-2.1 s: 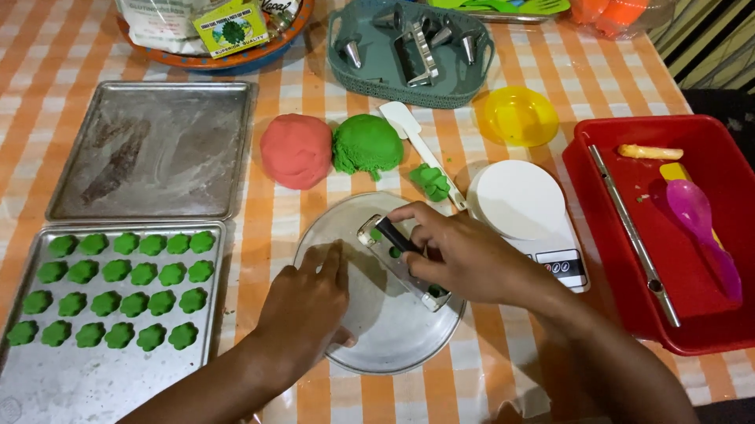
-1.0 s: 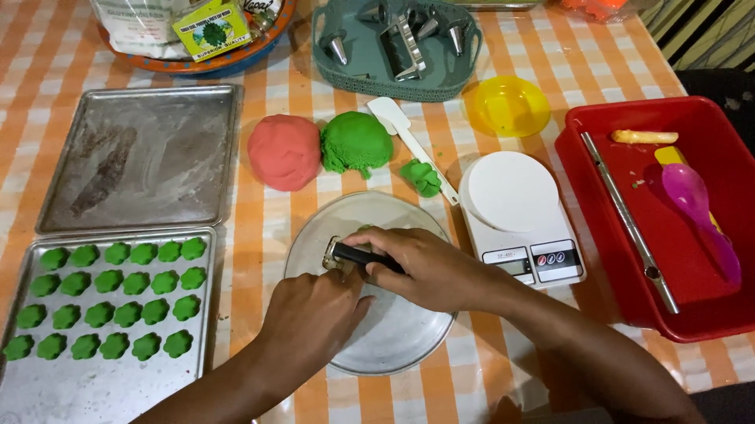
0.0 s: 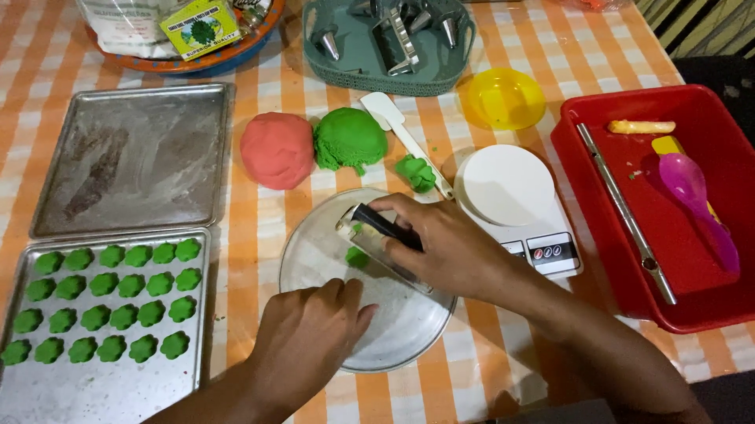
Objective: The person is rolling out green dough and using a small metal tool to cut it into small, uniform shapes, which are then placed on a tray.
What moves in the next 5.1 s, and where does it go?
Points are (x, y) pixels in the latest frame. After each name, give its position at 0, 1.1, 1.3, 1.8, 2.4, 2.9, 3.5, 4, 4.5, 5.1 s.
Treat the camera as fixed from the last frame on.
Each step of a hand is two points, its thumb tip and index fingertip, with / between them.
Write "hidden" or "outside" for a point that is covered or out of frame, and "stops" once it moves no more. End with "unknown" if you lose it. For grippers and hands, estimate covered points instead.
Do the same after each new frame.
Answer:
metal dough cutter with black handle: (383, 245) (356, 258) (355, 258) (356, 259) (359, 257) (380, 237) (382, 234) (375, 250) (368, 238) (367, 240)
green flower-shaped dough piece: hidden hidden hidden hidden hidden (414, 276) (420, 278) (410, 281) (401, 283) (396, 289)
left hand: (371, 312)/(343, 311) (385, 317)/(371, 291) (384, 311)/(366, 290) (381, 305)/(363, 309) (386, 302)/(379, 288) (386, 298)/(388, 261) (370, 303)/(373, 302) (369, 300)/(375, 296) (410, 305)/(385, 274) (404, 296)/(386, 274)
right hand: (385, 243)/(367, 207) (363, 264)/(355, 236) (362, 264)/(354, 237) (362, 273)/(354, 244) (368, 264)/(354, 237) (388, 212)/(376, 217) (392, 209)/(373, 184) (373, 233)/(356, 207) (373, 213)/(362, 205) (373, 213)/(363, 204)

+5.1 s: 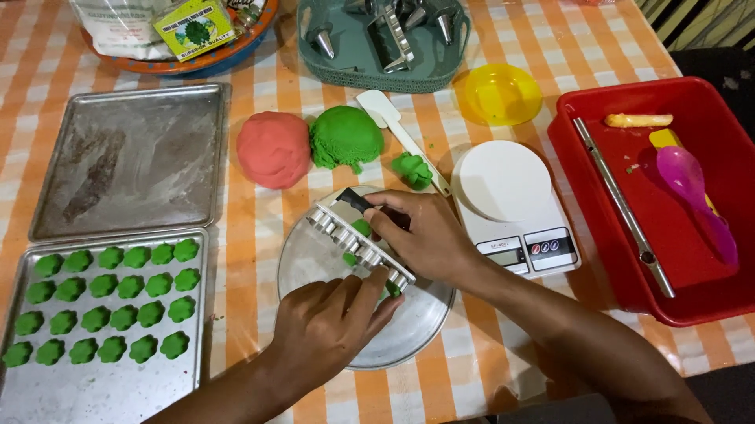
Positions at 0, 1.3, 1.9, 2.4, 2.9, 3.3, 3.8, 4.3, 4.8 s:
metal dough cutter with black handle: (363, 238) (375, 212) (373, 220) (397, 186) (439, 131) (422, 128) stops
green flower-shaped dough piece: (394, 286) (377, 272) (388, 274) (372, 268) stops
left hand: (401, 293)/(382, 271) (371, 278)/(367, 277) (380, 279)/(381, 271) (361, 273)/(371, 261) (368, 276)/(368, 267) (362, 309)/(323, 247) (354, 334)/(313, 262) (359, 332)/(315, 258) (360, 336)/(312, 269)
right hand: (369, 211)/(359, 202) (390, 187)/(386, 163) (386, 195)/(378, 175) (412, 169)/(410, 138) (460, 109)/(459, 92) (427, 106)/(440, 108) (435, 102)/(441, 116) (371, 232)/(346, 210) (362, 238)/(357, 224)

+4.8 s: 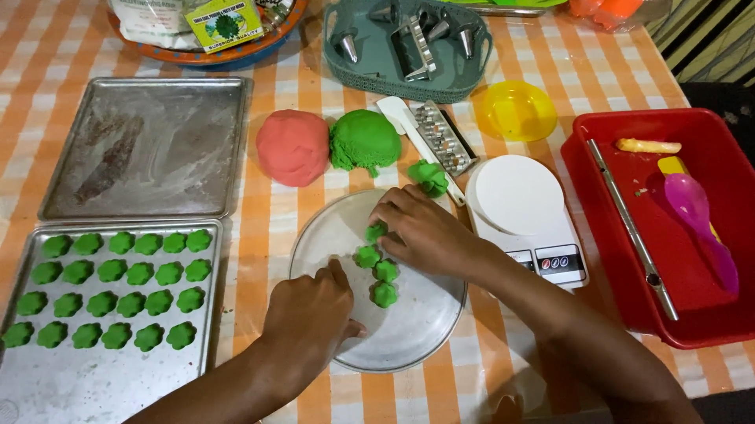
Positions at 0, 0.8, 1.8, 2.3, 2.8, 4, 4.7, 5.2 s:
green flower-shaped dough piece: (375, 232) (367, 234) (175, 367) stops
green flower-shaped dough piece: (367, 256) (367, 256) (367, 256) (367, 256) (367, 256) (365, 253) (142, 362) (140, 371)
left hand: (367, 339)/(325, 268) (363, 244)/(355, 226) (175, 375)/(181, 345) (166, 365)/(161, 344) (320, 306)/(324, 281) (362, 258)/(368, 255) (154, 361)/(161, 352) (120, 375)/(135, 358)
right hand: (379, 241)/(374, 227) (377, 243)/(368, 226) (297, 306)/(284, 304) (349, 280)/(339, 271) (387, 254)/(376, 237) (386, 254)/(373, 239) (335, 296)/(325, 291) (324, 301)/(316, 300)

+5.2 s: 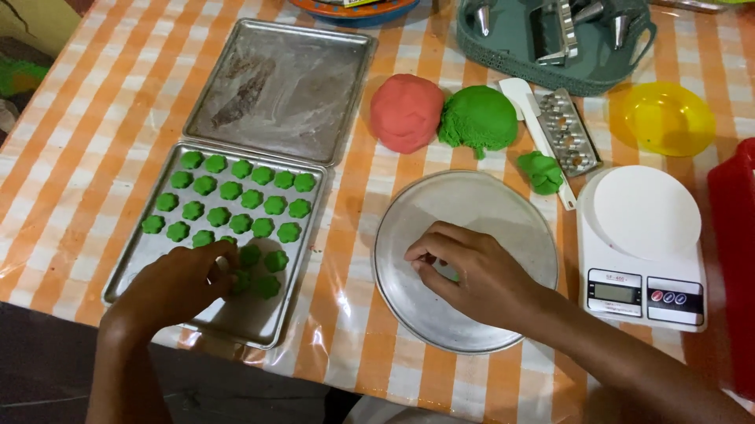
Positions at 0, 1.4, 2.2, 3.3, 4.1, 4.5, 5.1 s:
green flower-shaped dough piece: hidden (462, 250) (214, 273) stops
green flower-shaped dough piece: (467, 277) (467, 277) (467, 277) (467, 277) (473, 277) (410, 248) (193, 261)
left hand: (228, 280)/(238, 269) (444, 263)/(449, 229) (214, 281)/(219, 271) (229, 250)/(208, 244) (405, 273)/(393, 255) (403, 259)/(407, 240) (185, 265)/(184, 256)
right hand: (418, 266)/(411, 263) (463, 259)/(463, 239) (384, 271)/(376, 262) (479, 237)/(471, 223) (468, 286)/(474, 282) (414, 258)/(413, 244) (404, 267)/(401, 258)

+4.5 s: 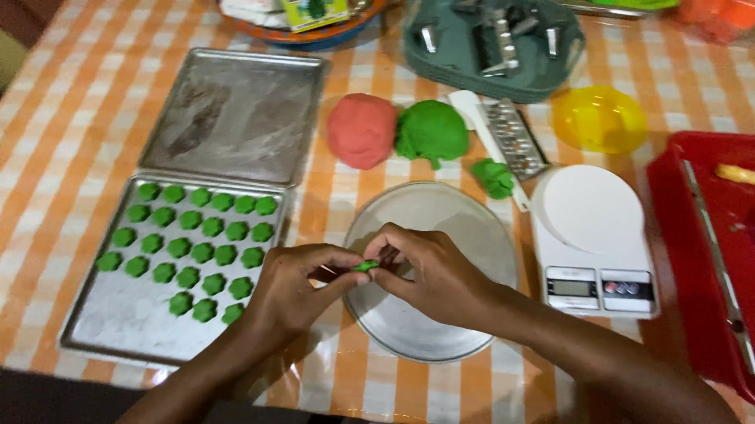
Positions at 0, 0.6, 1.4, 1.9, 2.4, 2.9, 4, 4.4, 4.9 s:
green flower-shaped dough piece: (366, 266) (150, 299) stops
small lump of green dough scraps: (493, 178) (493, 178) (493, 178) (493, 178) (484, 169) (543, 132) (473, 137) (532, 155) (532, 160)
left hand: (363, 277)/(366, 258) (143, 304)/(143, 295) (176, 259)/(156, 254) (438, 228)/(418, 195) (496, 186)/(489, 164) (549, 76)/(553, 55) (472, 59)/(484, 127) (511, 72)/(479, 55) (568, 182)/(569, 116)
right hand: (373, 275)/(372, 261) (365, 284)/(362, 276) (450, 229)/(449, 216) (517, 188)/(516, 160) (478, 178)/(484, 167) (532, 107)/(527, 87) (517, 114)/(513, 81) (509, 127)/(498, 106) (618, 63)/(525, 114)

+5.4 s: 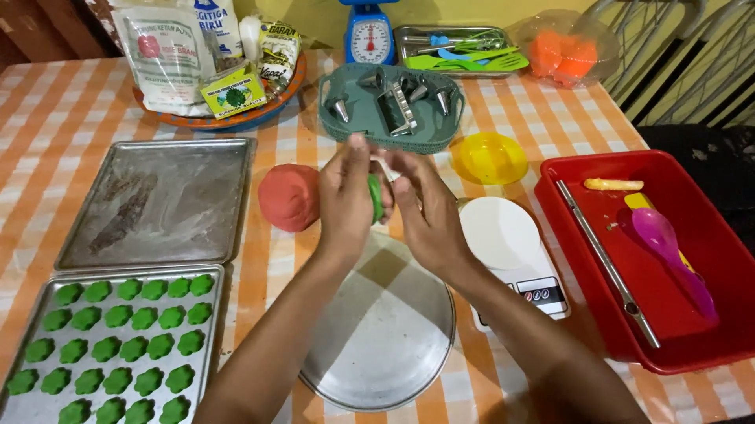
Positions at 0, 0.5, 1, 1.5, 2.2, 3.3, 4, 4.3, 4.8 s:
small lump of green dough scraps: (374, 198) (400, 215) (417, 208) (375, 199) (425, 201) (396, 212) (414, 209) (371, 198) (425, 192)
left hand: (356, 136)/(387, 164) (348, 164)/(345, 146) (440, 207)/(443, 174) (368, 161)/(388, 214) (368, 156)/(374, 152) (369, 152)/(393, 152) (429, 204)/(421, 182) (349, 153)/(375, 198) (383, 150)/(435, 159)
right hand: (400, 176)/(386, 154) (377, 201)/(367, 171) (435, 137)/(383, 172) (418, 161)/(378, 180) (431, 161)/(406, 167) (384, 200)/(379, 167) (447, 152)/(384, 158) (389, 171)/(368, 203) (415, 163)/(404, 178)

